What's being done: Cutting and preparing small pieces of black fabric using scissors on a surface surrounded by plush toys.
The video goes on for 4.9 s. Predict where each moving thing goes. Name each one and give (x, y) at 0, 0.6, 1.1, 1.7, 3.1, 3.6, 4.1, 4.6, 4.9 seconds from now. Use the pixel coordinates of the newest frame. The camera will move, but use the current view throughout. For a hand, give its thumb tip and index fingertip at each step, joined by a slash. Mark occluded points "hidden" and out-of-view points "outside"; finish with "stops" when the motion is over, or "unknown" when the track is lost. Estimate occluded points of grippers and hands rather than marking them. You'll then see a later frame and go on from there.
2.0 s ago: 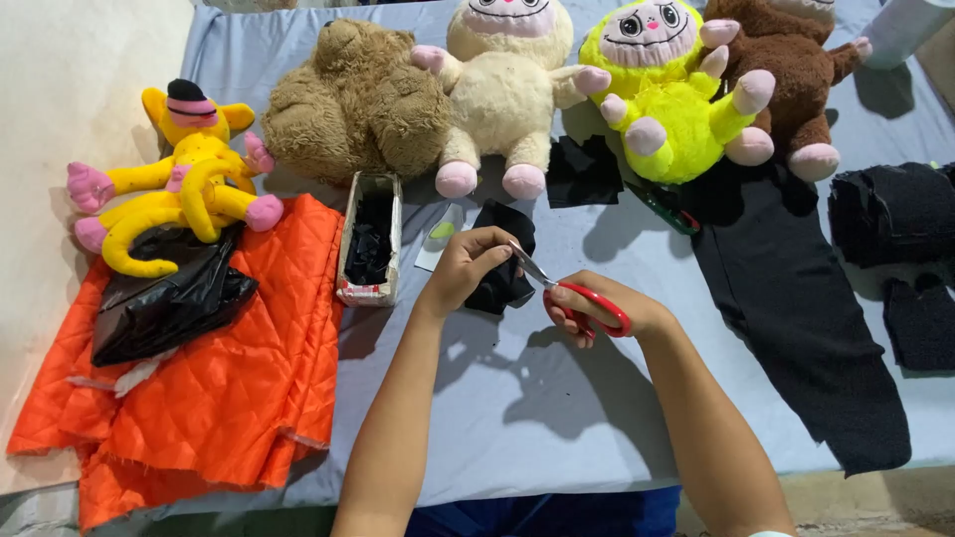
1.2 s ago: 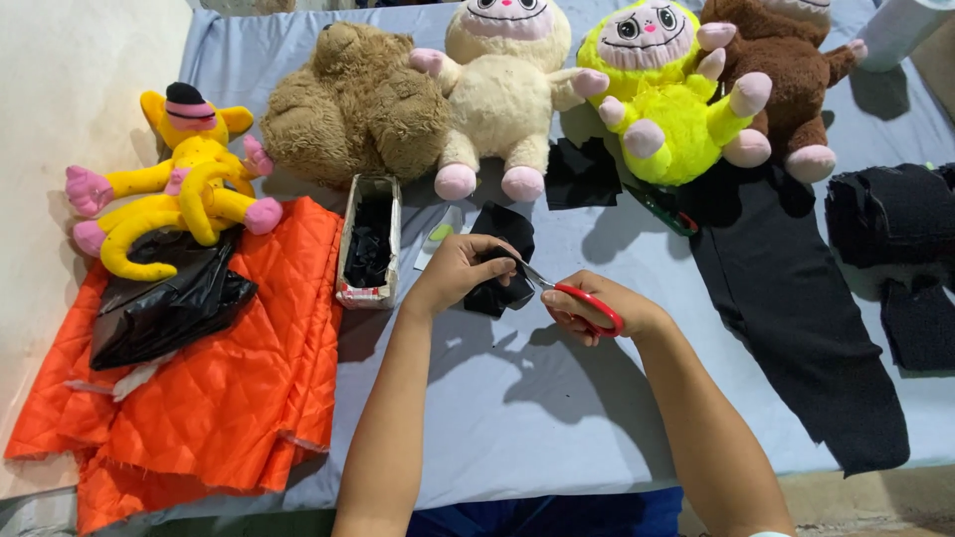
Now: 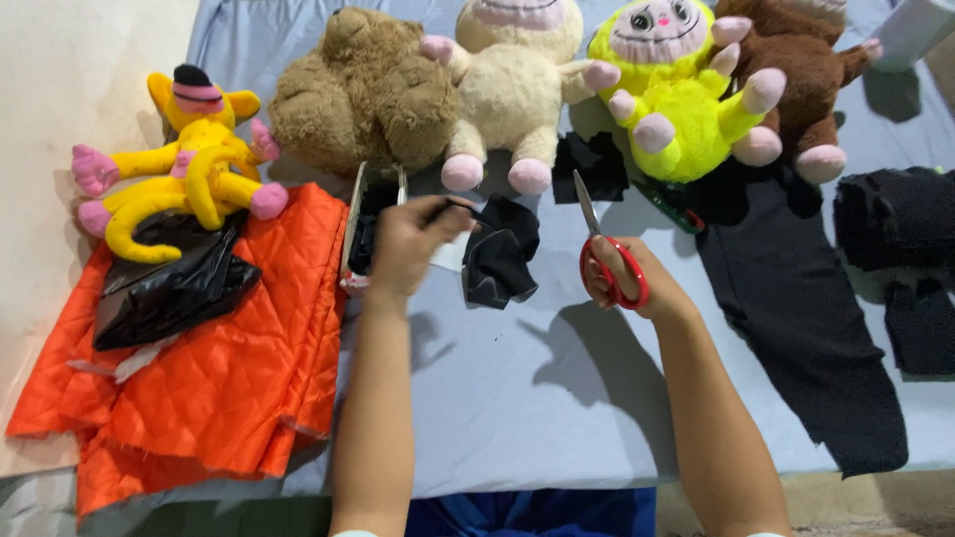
red-handled scissors: (603, 251) (592, 246) (593, 246) (589, 234) (588, 219) (593, 218) (582, 238) stops
small black fabric cutout: (439, 212) (370, 223) hidden hidden hidden hidden hidden hidden hidden
black fabric piece with chalk outlines: (497, 270) (497, 270) (497, 270) (497, 270) (534, 258) (514, 240) (547, 257) (538, 276) (537, 275)
left hand: (468, 212)/(472, 206) (379, 221)/(364, 190) (460, 227)/(469, 203) (446, 229)/(466, 216) (492, 219)/(492, 225) (459, 203)/(454, 202) (500, 226)/(506, 210) (503, 238)/(512, 211) (515, 256)/(532, 222)
right hand: (590, 235)/(594, 278) (571, 234)/(582, 274) (573, 236)/(580, 272) (568, 242)/(584, 251) (582, 234)/(602, 223) (584, 234)/(605, 221) (553, 253)/(566, 243) (553, 261)/(566, 252) (552, 246)/(563, 242)

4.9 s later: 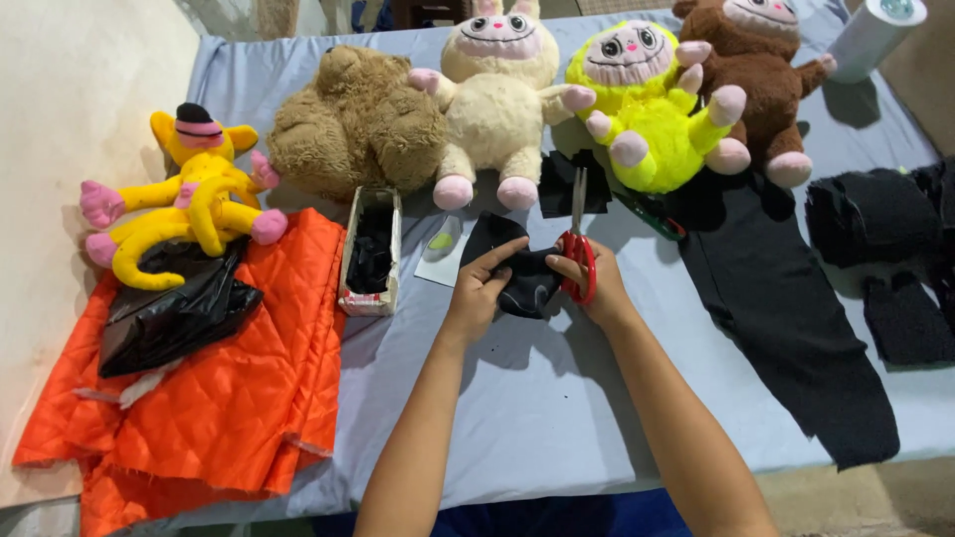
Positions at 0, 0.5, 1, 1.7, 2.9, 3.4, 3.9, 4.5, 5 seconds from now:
red-handled scissors: (576, 246) (584, 241) (580, 252) (548, 259) (584, 231) (580, 240) (567, 242) (551, 270) (529, 285)
black fabric piece with chalk outlines: (528, 280) (523, 268) (546, 292) (512, 277) (539, 297) (539, 291) (521, 280) (481, 239) (478, 236)
left hand: (509, 269)/(524, 236) (497, 256)/(501, 220) (543, 296)/(538, 241) (502, 261)/(512, 258) (533, 278)/(537, 242) (538, 278)/(552, 257) (518, 264)/(516, 230) (485, 228)/(451, 189) (493, 240)/(453, 192)
right hand: (544, 259)/(555, 254) (550, 260)/(555, 244) (565, 288)/(553, 266) (530, 292)/(534, 270) (554, 252)/(557, 235) (548, 259)/(554, 242) (542, 258)/(547, 249) (540, 273)/(530, 283) (520, 290)/(513, 309)

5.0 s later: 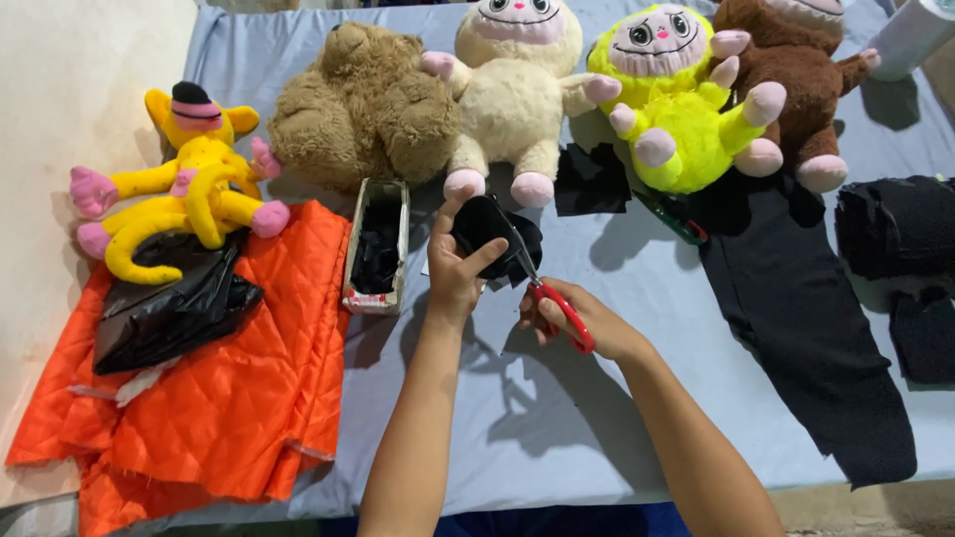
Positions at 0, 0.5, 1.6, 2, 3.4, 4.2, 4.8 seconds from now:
left hand: (506, 241)/(465, 188) (508, 255)/(471, 193) stops

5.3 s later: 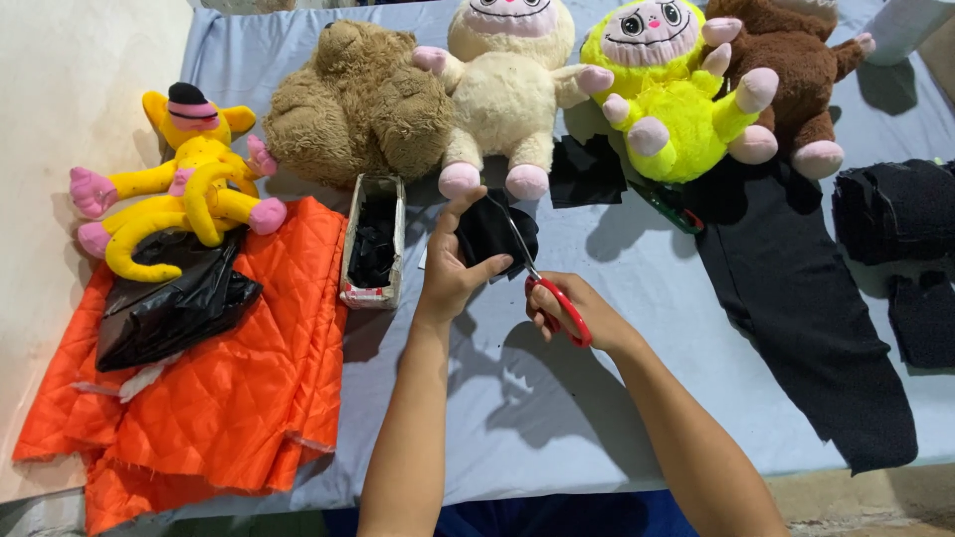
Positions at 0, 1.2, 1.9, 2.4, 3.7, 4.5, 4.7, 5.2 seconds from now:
red-handled scissors: (540, 283) (544, 279) (544, 279) (544, 277) (550, 275) (546, 274) (550, 270) (574, 194)
black fabric piece with chalk outlines: (491, 236) (495, 236) (494, 236) (494, 235) (507, 239) (503, 240) (491, 237) (511, 247)
left hand: (515, 261)/(481, 189) (521, 258)/(489, 190) (515, 259)/(485, 189) (515, 257)/(483, 189) (530, 272)/(505, 196) (527, 272)/(499, 193) (516, 263)/(483, 191) (507, 244)/(492, 181)
right hand: (529, 284)/(533, 313) (528, 280)/(539, 305) (528, 282)/(540, 308) (527, 283)/(539, 310) (533, 276)/(544, 304) (528, 278)/(541, 306) (536, 274)/(542, 294) (528, 223)/(550, 214)

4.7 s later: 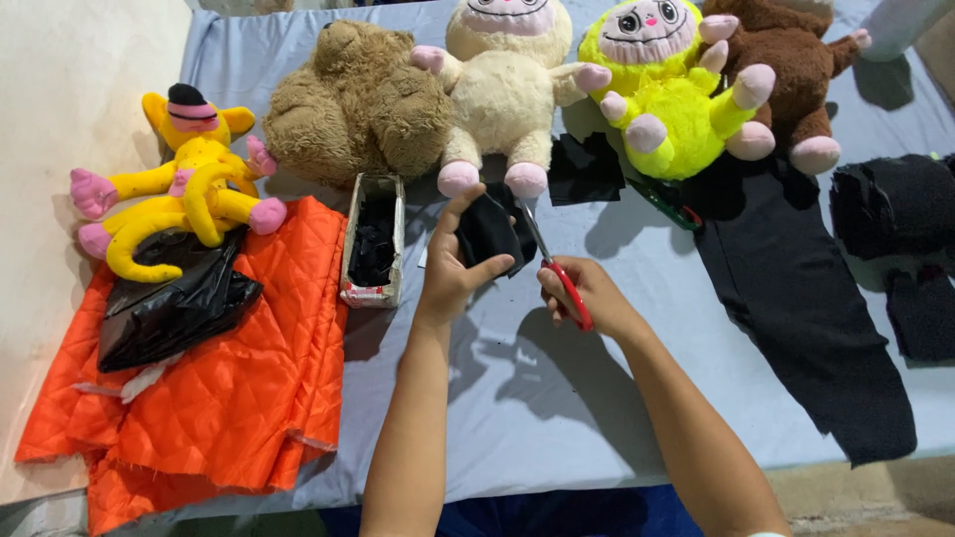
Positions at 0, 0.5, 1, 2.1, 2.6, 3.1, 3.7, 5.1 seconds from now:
red-handled scissors: (551, 267) (574, 192) (603, 195) (619, 223) stops
black fabric piece with chalk outlines: (491, 234) (511, 245) (517, 230) (506, 244) (498, 237) stops
dark green thread snips: (670, 204) (670, 204) (670, 204) (657, 197) (674, 199) (530, 247) stops
left hand: (516, 261)/(483, 189) (507, 242)/(492, 179) (497, 232)/(491, 181) (486, 230)/(492, 208) (494, 228)/(481, 197) (496, 235)/(477, 192) (506, 247)/(488, 193) (506, 242)/(483, 188)
right hand: (536, 272)/(542, 291) (528, 221)/(550, 212) (546, 216)/(570, 208) (667, 195)/(669, 190) (673, 217)/(680, 194) (532, 229)/(537, 276) (533, 225)/(526, 268) (529, 227)/(530, 266)

